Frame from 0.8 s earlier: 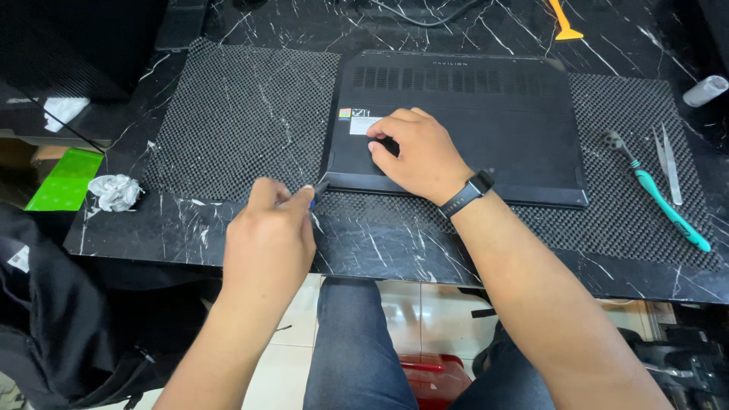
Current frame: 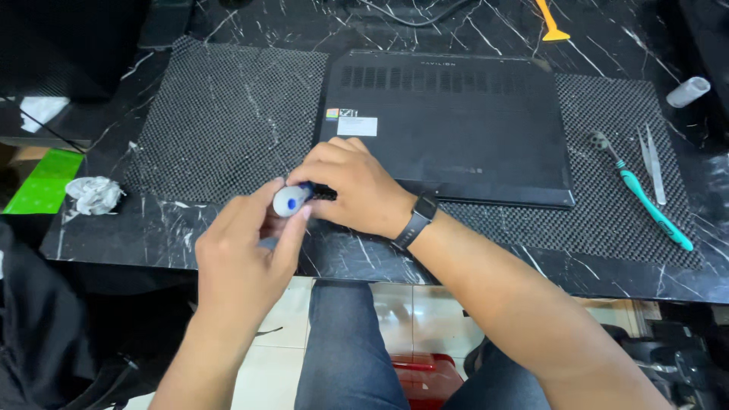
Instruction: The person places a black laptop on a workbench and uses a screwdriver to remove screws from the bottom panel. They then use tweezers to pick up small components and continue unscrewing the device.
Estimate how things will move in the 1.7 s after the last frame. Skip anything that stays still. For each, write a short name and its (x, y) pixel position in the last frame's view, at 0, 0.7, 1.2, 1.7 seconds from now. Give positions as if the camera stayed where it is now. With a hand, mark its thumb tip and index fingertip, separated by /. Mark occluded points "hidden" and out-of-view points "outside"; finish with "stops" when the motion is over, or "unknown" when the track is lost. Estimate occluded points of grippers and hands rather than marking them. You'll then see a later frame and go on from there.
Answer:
blue and gray screwdriver: (292, 199) (287, 212) (283, 215) (273, 217)
left hand: (304, 211)/(287, 181) (295, 225)/(286, 187) (295, 216)/(288, 200) (289, 218)/(258, 198)
right hand: (303, 205)/(291, 183) (299, 208)/(289, 195) (298, 205)/(291, 195) (293, 212)/(282, 198)

